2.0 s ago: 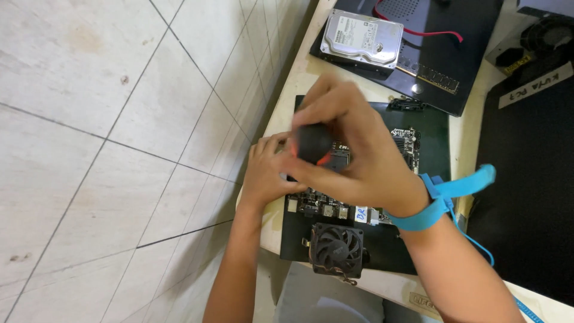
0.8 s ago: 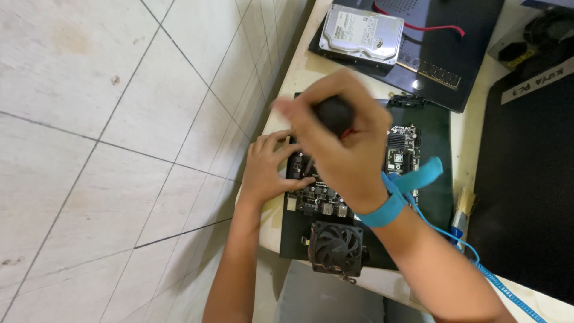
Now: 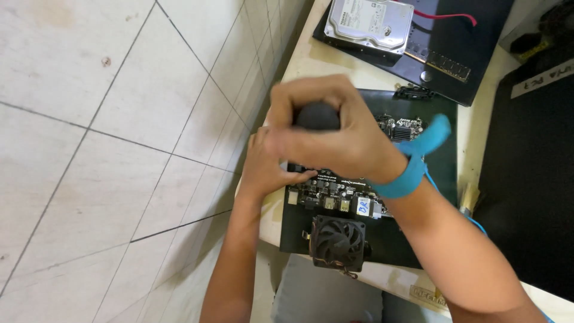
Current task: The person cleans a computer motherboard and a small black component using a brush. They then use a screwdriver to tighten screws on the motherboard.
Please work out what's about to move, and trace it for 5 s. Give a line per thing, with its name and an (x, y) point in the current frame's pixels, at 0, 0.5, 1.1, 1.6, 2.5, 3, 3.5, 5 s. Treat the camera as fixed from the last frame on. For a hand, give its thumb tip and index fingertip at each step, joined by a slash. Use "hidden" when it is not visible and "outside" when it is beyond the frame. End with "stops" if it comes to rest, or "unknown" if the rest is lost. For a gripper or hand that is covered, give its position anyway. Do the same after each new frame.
black and orange screwdriver: (317, 119) (371, 77) (362, 54) (360, 51) (340, 45) (347, 44) (334, 57) (319, 86)
left hand: (317, 175)/(293, 136) (316, 174)/(308, 135) (318, 173)/(308, 131) (317, 173)/(307, 140) stops
right hand: (264, 138)/(283, 151) (314, 65)/(317, 91) (314, 37)/(335, 66) (311, 39)/(333, 69) (291, 33)/(319, 65) (297, 30)/(325, 63) (281, 49)/(304, 77) (268, 80)/(298, 100)

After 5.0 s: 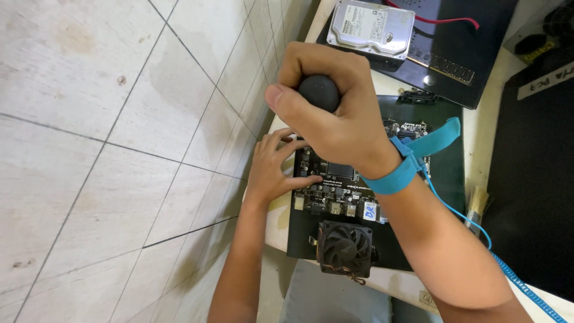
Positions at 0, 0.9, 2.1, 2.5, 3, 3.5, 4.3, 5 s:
black and orange screwdriver: (318, 94) (320, 89) (313, 86) (294, 86) (319, 65) (306, 73) (299, 103) (312, 106)
left hand: (321, 178)/(310, 144) (322, 178)/(312, 144) (322, 179)/(311, 145) (323, 180)/(312, 143) (336, 116)/(311, 72) (328, 104)/(314, 97) (325, 127)/(331, 127) (327, 172)/(319, 139)
right hand: (269, 90)/(299, 108) (273, 83)/(298, 104) (271, 112)/(298, 78) (280, 98)/(258, 85) (268, 79)/(295, 84) (245, 26)/(285, 66) (264, 78)/(292, 94) (297, 83)/(291, 66)

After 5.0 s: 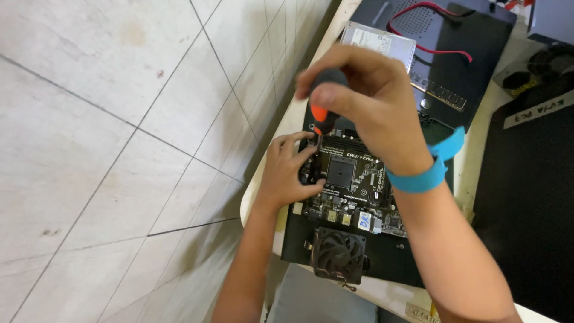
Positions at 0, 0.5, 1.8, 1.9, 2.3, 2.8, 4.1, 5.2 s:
black and orange screwdriver: (324, 110) (313, 100) (346, 97) (347, 100) (347, 99) (376, 99) (401, 154) (351, 109)
left hand: (324, 179)/(320, 147) (327, 184)/(315, 150) (314, 155)/(316, 152) stops
right hand: (313, 89)/(308, 74) (286, 109)/(295, 83) (363, 55)/(334, 65) (363, 59)/(332, 67) (363, 60)/(331, 66) (402, 62)/(368, 59) (321, 155)/(324, 142) (321, 110)/(339, 119)

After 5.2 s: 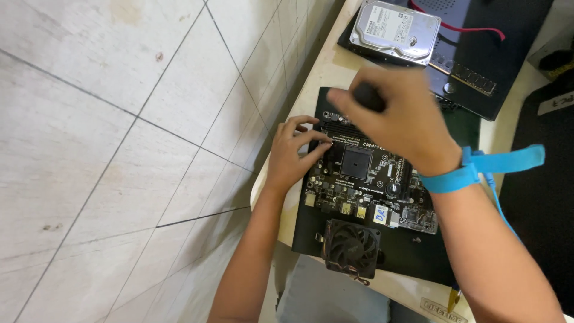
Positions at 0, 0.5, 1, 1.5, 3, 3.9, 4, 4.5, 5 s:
black and orange screwdriver: (368, 97) (378, 74) (358, 76) (356, 36) (311, 66) (334, 103) (326, 98) (358, 60) (334, 94)
left hand: (329, 144)/(328, 140) (328, 145)/(327, 141) (329, 144)/(328, 143) (329, 144)/(329, 144) (333, 121)/(324, 90) (354, 127)/(340, 118) (353, 119)/(345, 105) (373, 98)/(354, 73) (361, 124)/(352, 119)
right hand: (335, 99)/(354, 109) outside/(373, 35) outside/(347, 47) (313, 7)/(325, 51) (288, 64)/(278, 42) (345, 81)/(282, 70) (335, 84)/(287, 63) (293, 82)/(322, 96) (300, 57)/(351, 76)

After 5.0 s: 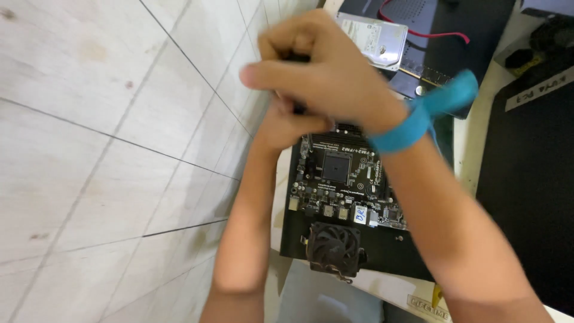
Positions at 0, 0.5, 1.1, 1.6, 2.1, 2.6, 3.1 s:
left hand: (332, 129)/(322, 125) (312, 134)/(313, 124) (332, 112)/(308, 120) (324, 121)/(304, 85) (314, 141)/(294, 136) (328, 118)/(335, 102) (326, 113)/(301, 130)
right hand: (250, 74)/(296, 87) (221, 51)/(282, 94) (234, 85)/(262, 110) (271, 33)/(291, 106) (217, 99)/(277, 125) (290, 40)/(297, 109) (225, 79)/(252, 119)

